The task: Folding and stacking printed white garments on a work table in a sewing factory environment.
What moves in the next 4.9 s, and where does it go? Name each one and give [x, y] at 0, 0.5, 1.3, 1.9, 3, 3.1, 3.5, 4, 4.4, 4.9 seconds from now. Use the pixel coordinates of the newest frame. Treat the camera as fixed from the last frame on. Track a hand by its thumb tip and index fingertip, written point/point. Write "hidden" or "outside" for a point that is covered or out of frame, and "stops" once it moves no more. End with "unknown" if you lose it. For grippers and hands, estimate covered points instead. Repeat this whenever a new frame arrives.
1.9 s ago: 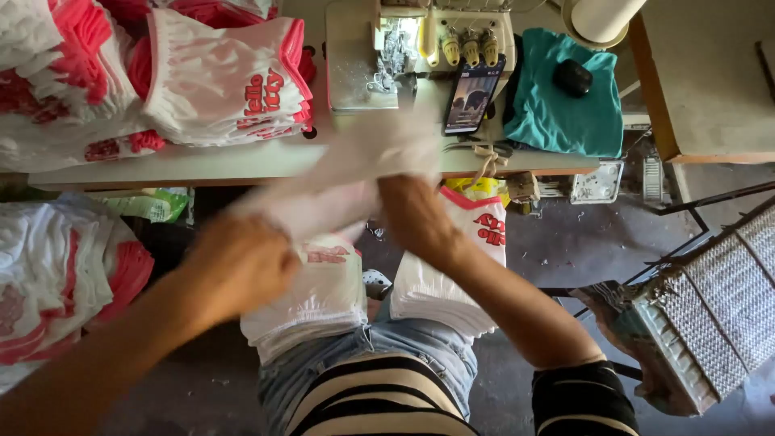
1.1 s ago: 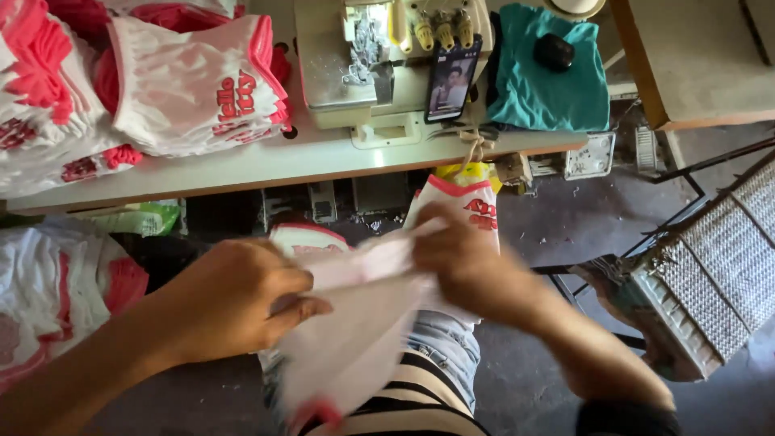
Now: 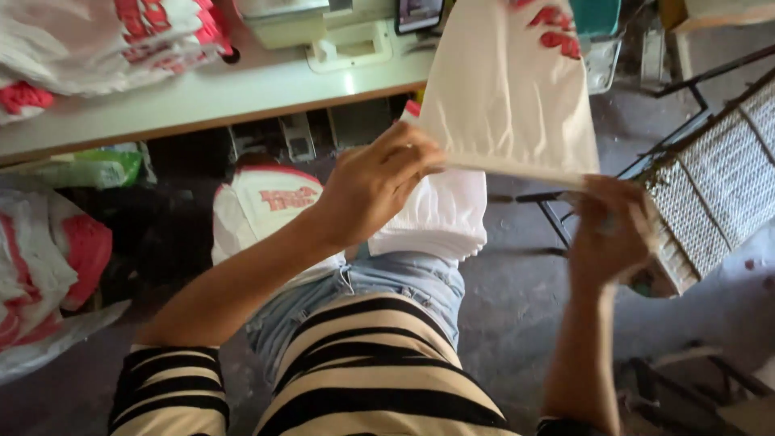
white shorts with pink trim and red print: [511, 91] [429, 168] [419, 181] [417, 191] stops
left hand: [432, 167]/[440, 163] [376, 235]/[378, 234] [440, 244]/[467, 233] [420, 248]/[469, 246] stops
right hand: [585, 180]/[585, 182] [478, 248]/[465, 236] [395, 156]/[402, 119] [386, 165]/[394, 132] stops

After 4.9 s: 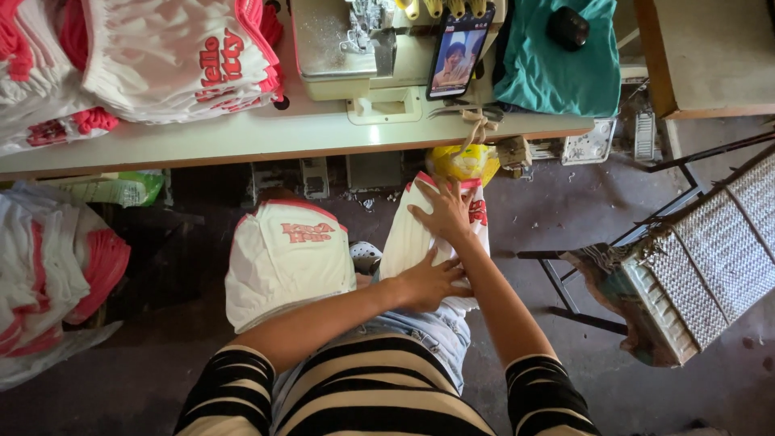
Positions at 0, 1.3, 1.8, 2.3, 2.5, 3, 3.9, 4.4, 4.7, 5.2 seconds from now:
white shorts with pink trim and red print: [434, 239] [434, 239] [434, 239] [434, 239] [434, 239] [434, 239] [448, 224] [448, 223] [455, 221] [462, 215]
stack of folded white printed shorts: [434, 245] [434, 245] [434, 245] [434, 245] [434, 245] [434, 245] [447, 236] [447, 235] [454, 234] [463, 223]
left hand: [435, 292]/[477, 294] [435, 293]/[477, 295] [436, 294]/[474, 295] [438, 292]/[475, 295] [437, 292]/[475, 295] [442, 285]/[472, 299] [413, 263]/[393, 249] [408, 266]/[391, 256] [408, 257]/[405, 225] [489, 285]/[495, 278]
right hand: [410, 207]/[415, 182] [411, 207]/[415, 182] [410, 208]/[416, 182] [411, 208]/[416, 181] [411, 208]/[416, 182] [411, 207]/[419, 178] [483, 273]/[491, 289] [481, 274]/[483, 290] [502, 273]/[496, 285] [504, 309]/[500, 298]

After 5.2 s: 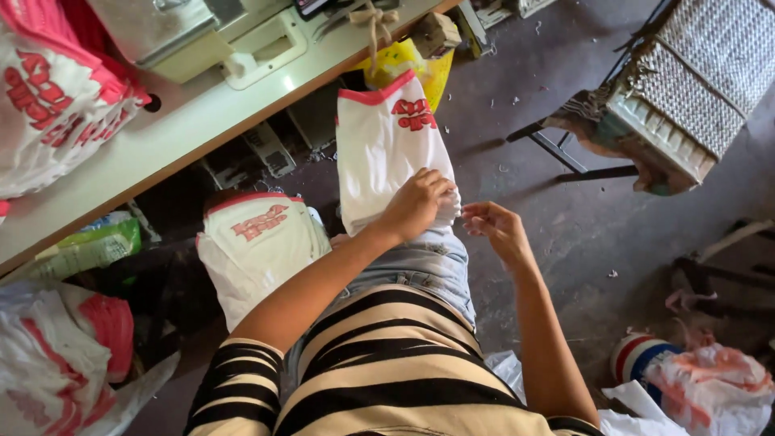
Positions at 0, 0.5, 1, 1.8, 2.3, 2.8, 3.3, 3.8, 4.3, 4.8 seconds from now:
left hand: [451, 201]/[455, 191] [450, 203]/[460, 177] [449, 200]/[454, 190] [450, 195]/[457, 192] [446, 200]/[456, 187] [447, 202]/[460, 179] [450, 204]/[466, 187] [454, 204]/[461, 197] [468, 200]/[461, 197] [432, 224]/[442, 188]
right hand: [473, 219]/[466, 209] [468, 215]/[462, 201] [465, 221]/[459, 205] [471, 218]/[460, 204] [468, 222]/[459, 205] [469, 226]/[459, 209] [471, 228]/[462, 213] [465, 234]/[457, 219] [451, 235]/[451, 230] [454, 214]/[451, 221]

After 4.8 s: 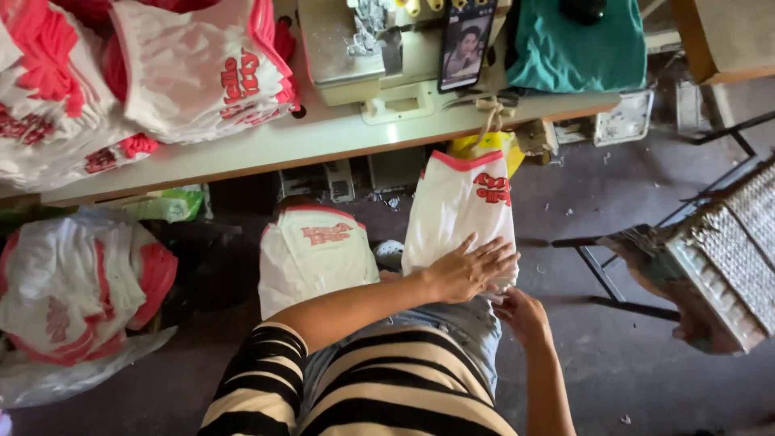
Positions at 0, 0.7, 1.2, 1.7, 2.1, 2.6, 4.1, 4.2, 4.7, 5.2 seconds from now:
white shorts with pink trim and red print: [460, 216] [463, 219] [469, 233] [471, 224] [467, 230] [466, 229] [459, 238] [452, 233] [289, 154] outside
stack of folded white printed shorts: [460, 224] [463, 228] [469, 238] [470, 229] [467, 234] [466, 233] [458, 241] [452, 236] [289, 159] [148, 2]
left hand: [496, 286]/[517, 258] [487, 273]/[488, 279] [509, 191]/[519, 166] [489, 176]/[469, 173] [493, 174]/[462, 178] [485, 180]/[456, 174] [435, 184]/[435, 197] [419, 188]/[425, 198] [182, 149]/[212, 148] outside
right hand: [507, 288]/[501, 294] [495, 266]/[496, 249] [444, 276]/[455, 248] [479, 285]/[476, 298] [490, 282]/[467, 284] [485, 264]/[459, 276] [500, 273]/[486, 265] [500, 263]/[482, 251] [340, 158]/[346, 140] outside

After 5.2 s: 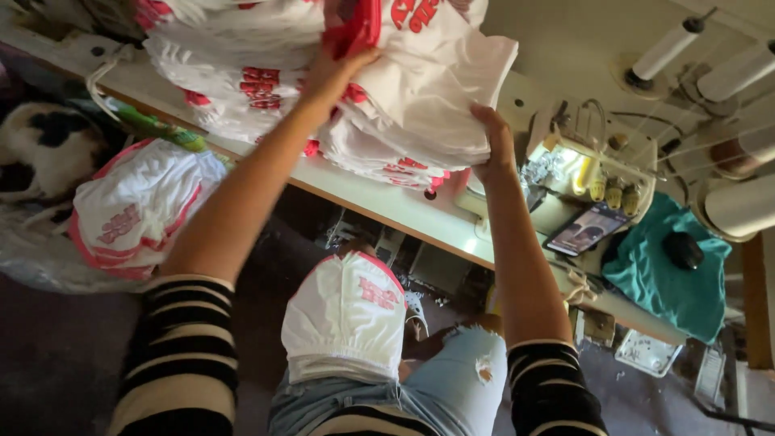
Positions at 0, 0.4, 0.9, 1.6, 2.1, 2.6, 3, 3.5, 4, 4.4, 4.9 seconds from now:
white shorts with pink trim and red print: [426, 82] [416, 76] [418, 82] [415, 95] stops
stack of folded white printed shorts: [424, 94] [415, 88] [414, 97] [407, 108] stops
white shorts with pink trim and red print: [344, 312] [344, 312] [344, 312] [344, 312] [351, 308] [353, 311] [353, 304] [379, 293] [414, 398] [546, 294] [496, 369]
left hand: [382, 52]/[369, 38] [355, 64]/[353, 65] [359, 76]/[355, 81] [315, 316]/[313, 339] [331, 335]/[313, 332] [340, 353]/[339, 333] [353, 356]/[349, 344] [390, 304]/[388, 295] [461, 322]/[452, 326] [484, 323]/[454, 313] [530, 366]/[497, 351]
right hand: [475, 109]/[462, 106] [462, 107]/[456, 111] [460, 111]/[457, 117] [432, 301]/[427, 308] [406, 349]/[412, 346] [404, 364]/[418, 340] [363, 357]/[368, 349] [428, 308]/[437, 290] [487, 431]/[471, 379] [562, 365]/[582, 344] [574, 383]/[565, 388]

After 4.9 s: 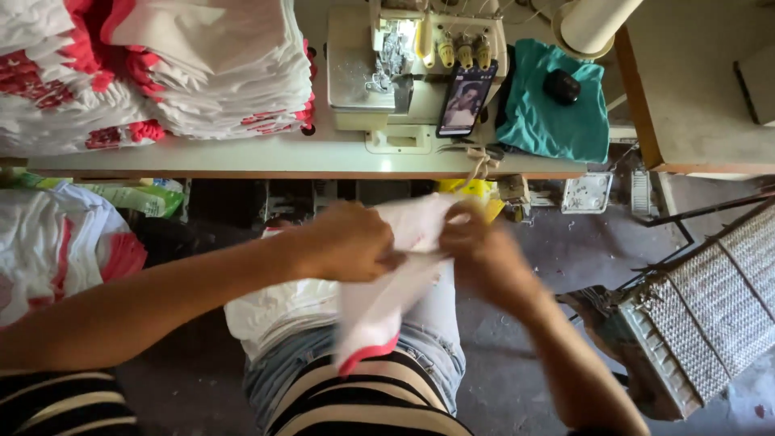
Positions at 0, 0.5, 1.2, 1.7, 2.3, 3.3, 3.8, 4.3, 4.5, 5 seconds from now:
white shorts with pink trim and red print: [390, 272] [450, 259] [438, 259] [421, 277] [418, 272] [427, 261] stops
white shorts with pink trim and red print: [281, 303] [281, 303] [281, 303] [281, 303] [281, 303] [305, 225] [344, 181] [380, 191] [367, 223] [408, 135]
left hand: [396, 257]/[369, 257] [382, 233]/[364, 229] [388, 298]/[387, 299] [389, 299]/[379, 302] [376, 304]/[372, 303] [282, 287]/[276, 292] [299, 222]/[309, 216] [339, 266]/[323, 266] [327, 260]/[308, 257] [326, 225]/[319, 216]
right hand: [450, 254]/[443, 261] [521, 280]/[521, 259] [472, 324]/[466, 317] [426, 230]/[431, 229] [411, 232]/[425, 223] [302, 276]/[306, 275] [335, 256]/[333, 247] [417, 251]/[436, 228] [417, 296]/[408, 246] [416, 230]/[432, 190]

